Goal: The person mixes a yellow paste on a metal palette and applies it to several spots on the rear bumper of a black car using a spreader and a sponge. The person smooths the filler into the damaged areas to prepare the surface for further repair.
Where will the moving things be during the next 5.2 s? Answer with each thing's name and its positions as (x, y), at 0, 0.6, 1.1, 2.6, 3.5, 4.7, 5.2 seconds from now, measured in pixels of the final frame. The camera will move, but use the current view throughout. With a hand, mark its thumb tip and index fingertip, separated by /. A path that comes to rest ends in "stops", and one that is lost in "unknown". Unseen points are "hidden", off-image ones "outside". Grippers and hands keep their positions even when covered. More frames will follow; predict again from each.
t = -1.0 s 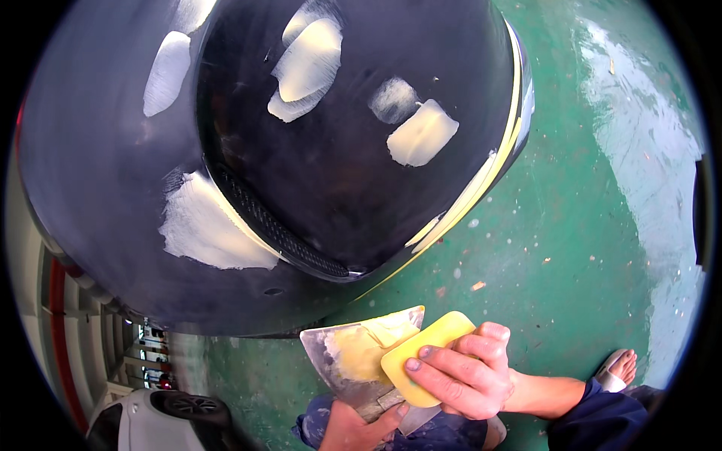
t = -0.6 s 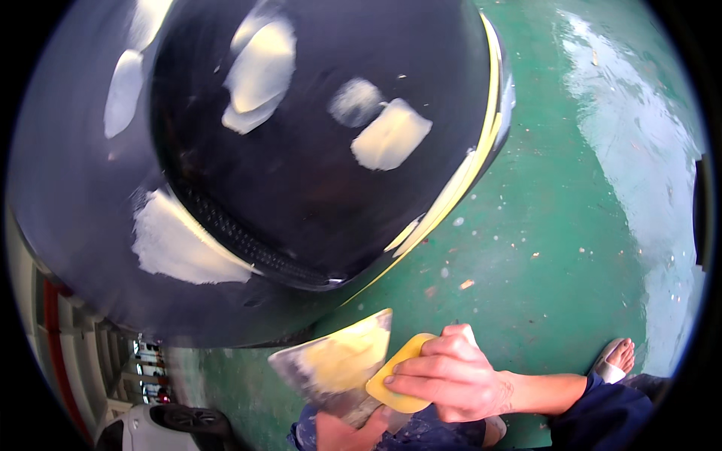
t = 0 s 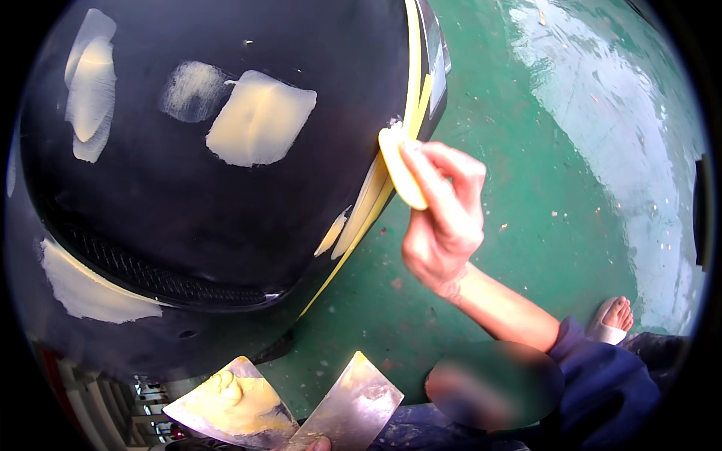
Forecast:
yellow plastic spreader: (403, 168) (384, 210) (364, 276) (445, 204) (433, 153) (414, 205) (404, 209)
wide metal palette knife with yellow filler: (233, 408) (225, 399) (229, 399) (206, 407) (199, 410) (200, 415) (204, 415)
left hand: (339, 445)/(325, 432) (321, 435)/(311, 426) (321, 438)/(312, 427) (315, 446)/(307, 424) (323, 447)/(312, 423) outside/(287, 435) outside/(293, 438)
right hand: (423, 197)/(409, 152) (401, 234)/(383, 193) (385, 291)/(360, 271) (449, 192)/(444, 182) (435, 136)/(436, 137) (415, 199)/(418, 193) (405, 214)/(409, 204)

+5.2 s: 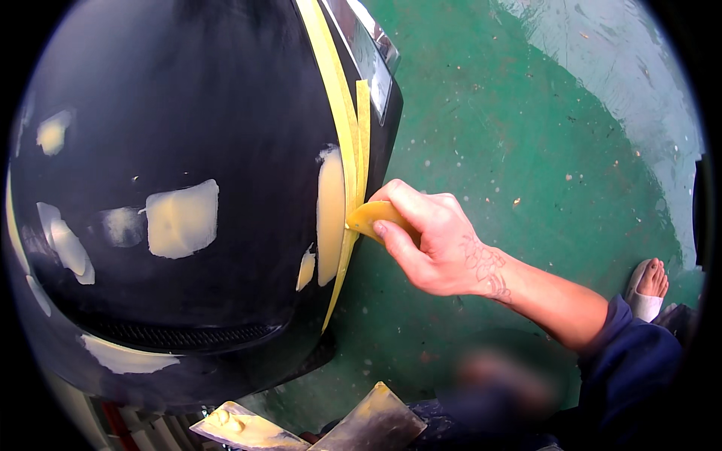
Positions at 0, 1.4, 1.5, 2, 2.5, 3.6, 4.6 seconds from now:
yellow plastic spreader: (381, 223) (404, 389) (398, 388) (390, 280) (389, 168) (387, 217) (375, 257)
wide metal palette knife with yellow filler: (243, 430) (358, 409) (337, 408) (313, 425) (267, 429) hidden (273, 433)
narrow metal scraper: (376, 422) (462, 443) (454, 442) (466, 447) (403, 444) hidden (411, 445)
left hand: outside/(326, 442) outside outside outside outside/(332, 450) unknown
right hand: (383, 228)/(385, 216) (419, 392)/(394, 380) (411, 382)/(382, 377) (397, 279)/(394, 257) (405, 169)/(401, 147) (405, 224)/(394, 207) (394, 264)/(382, 250)

